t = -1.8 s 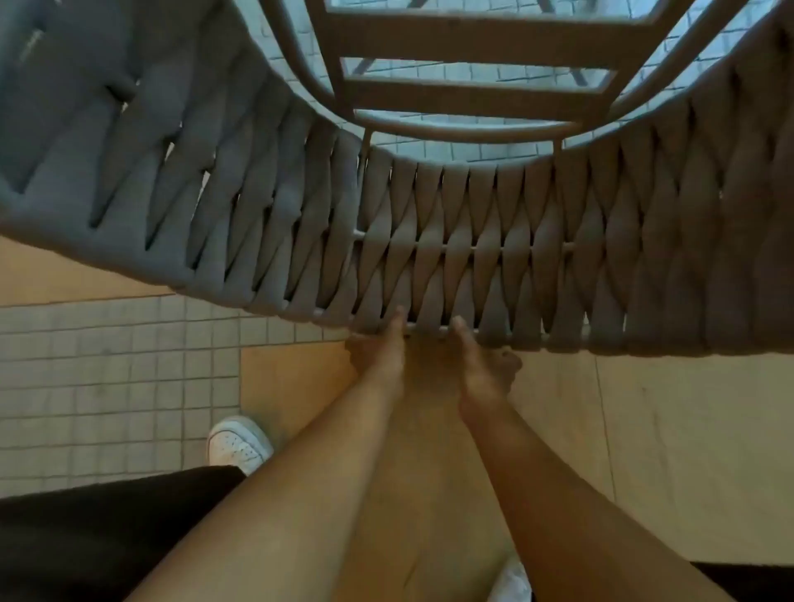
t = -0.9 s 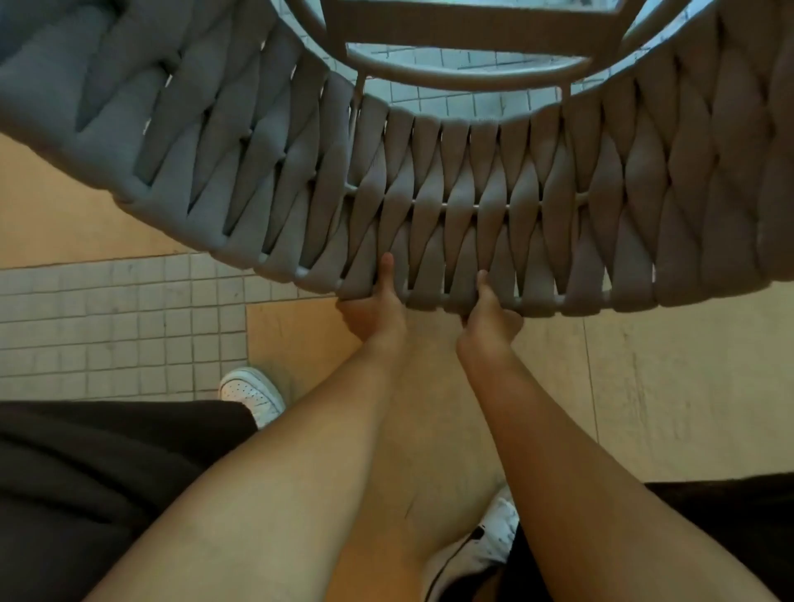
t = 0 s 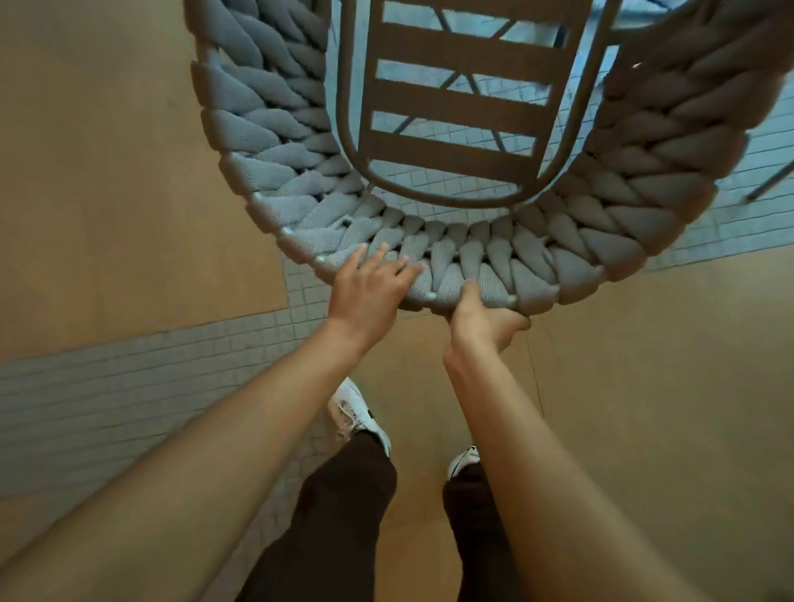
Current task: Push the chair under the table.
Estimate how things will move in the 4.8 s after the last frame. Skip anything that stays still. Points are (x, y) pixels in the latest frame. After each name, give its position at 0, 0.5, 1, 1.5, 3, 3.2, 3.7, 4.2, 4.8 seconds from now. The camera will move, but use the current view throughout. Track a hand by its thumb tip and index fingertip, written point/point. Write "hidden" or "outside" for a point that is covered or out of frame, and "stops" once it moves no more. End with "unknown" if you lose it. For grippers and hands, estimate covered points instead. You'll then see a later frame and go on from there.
woven chair with bare slatted metal seat: (459, 130) (468, 59) (491, 45) (502, 33) outside outside outside outside outside
left hand: (392, 285)/(418, 257) (394, 202)/(432, 179) (399, 103)/(434, 96) (412, 84)/(409, 72) outside outside outside outside outside
right hand: (472, 279)/(502, 308) (422, 236)/(459, 192) (432, 128)/(466, 119) (430, 102)/(463, 101) outside outside outside outside outside

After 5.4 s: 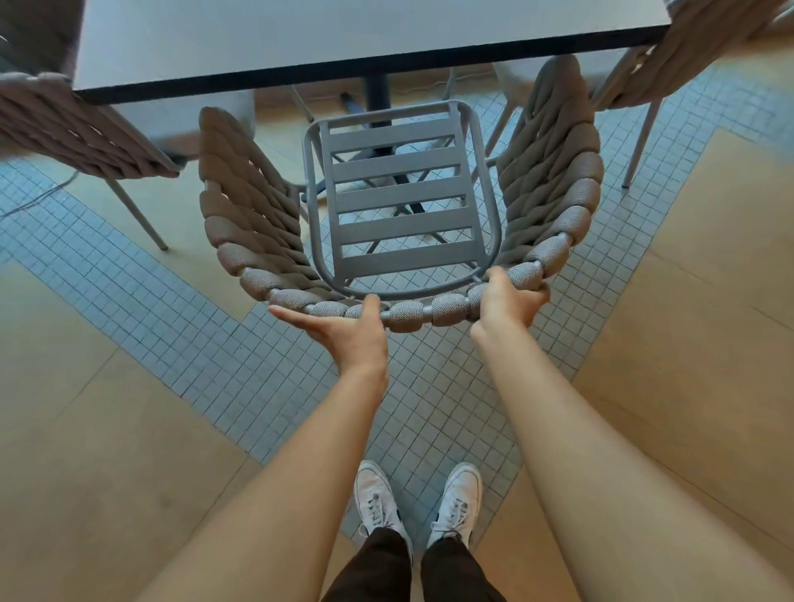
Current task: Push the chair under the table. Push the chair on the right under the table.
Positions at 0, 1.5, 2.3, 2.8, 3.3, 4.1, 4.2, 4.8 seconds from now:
woven chair with bare slatted metal seat: (402, 211) (563, 102) stops
left hand: (375, 296)/(272, 303) (766, 326)/(713, 259) outside outside outside outside outside outside
right hand: (492, 267)/(538, 281) outside outside outside outside outside outside outside

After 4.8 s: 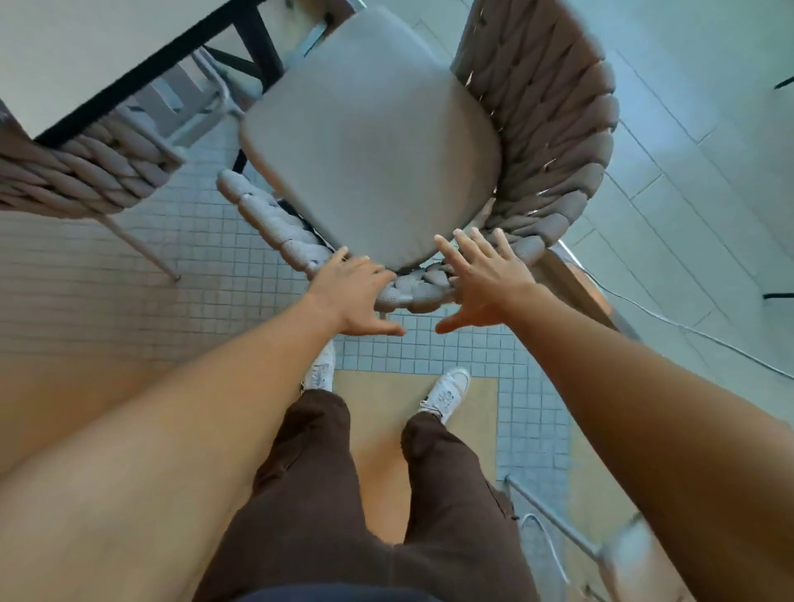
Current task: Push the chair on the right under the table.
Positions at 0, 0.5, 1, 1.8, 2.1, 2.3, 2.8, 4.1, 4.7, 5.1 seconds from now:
woven chair with gray seat cushion: (387, 155) (380, 162) (367, 136) (380, 136) (370, 129) (359, 123) (370, 134) (372, 140) (375, 141) (365, 137)
left hand: (406, 329)/(394, 272) (424, 313)/(396, 289) (398, 291)/(373, 268) (483, 257)/(447, 239) (465, 248)/(438, 229) (446, 244)/(421, 225) (448, 258)/(426, 239) (422, 243)/(378, 256) (425, 238)/(394, 257) (395, 277)/(350, 288)
right hand: (432, 327)/(441, 231) (443, 299)/(453, 280) (419, 276)/(432, 259) (522, 222)/(516, 200) (501, 214)/(501, 191) (486, 206)/(490, 182) (496, 228)/(501, 206) (505, 194)/(506, 187) (511, 180)/(529, 177) (420, 248)/(422, 181)

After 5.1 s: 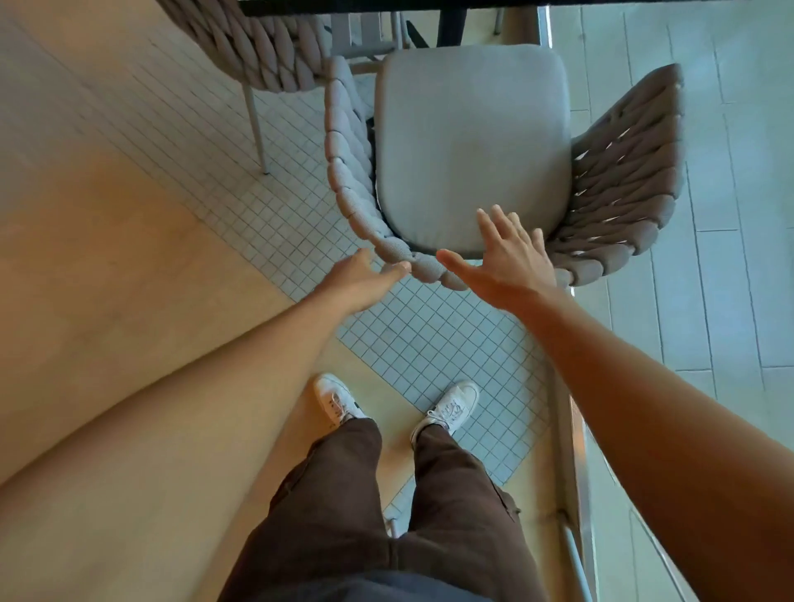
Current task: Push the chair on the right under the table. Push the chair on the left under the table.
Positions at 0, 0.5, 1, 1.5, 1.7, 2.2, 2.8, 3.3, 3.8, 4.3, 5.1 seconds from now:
left hand: (411, 260)/(374, 250) (247, 236)/(225, 191) (119, 173)/(94, 141) (54, 57)/(31, 38) (29, 25)/(6, 7) outside outside outside outside outside outside
right hand: (443, 249)/(483, 206) (262, 250)/(309, 196) (129, 171)/(168, 115) (69, 54)/(105, 15) (41, 28)/outside outside outside outside outside outside outside

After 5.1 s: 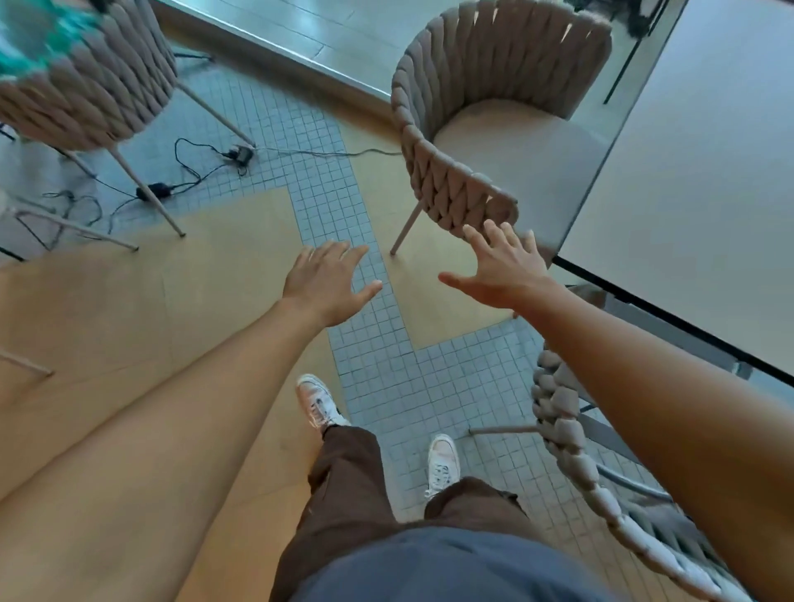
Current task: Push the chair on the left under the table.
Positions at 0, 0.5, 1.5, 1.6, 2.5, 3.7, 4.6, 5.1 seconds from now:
woven chair with gray seat cushion: (509, 155) (509, 155) (509, 155) (509, 155) (499, 147) (521, 138) (535, 140) (532, 142)
left hand: (378, 280)/(360, 243) (338, 173)/(338, 141) (408, 118)/(422, 103) (407, 120)/(422, 107) (399, 134)/(407, 124) (426, 73)/(447, 81) (446, 68)/(464, 80) (439, 76)/(455, 81)
right hand: (441, 274)/(468, 224) (390, 194)/(437, 165) (401, 141)/(442, 130) (398, 141)/(439, 130) (400, 144)/(424, 161) (413, 83)/(438, 94) (440, 88)/(451, 100) (436, 91)/(449, 104)

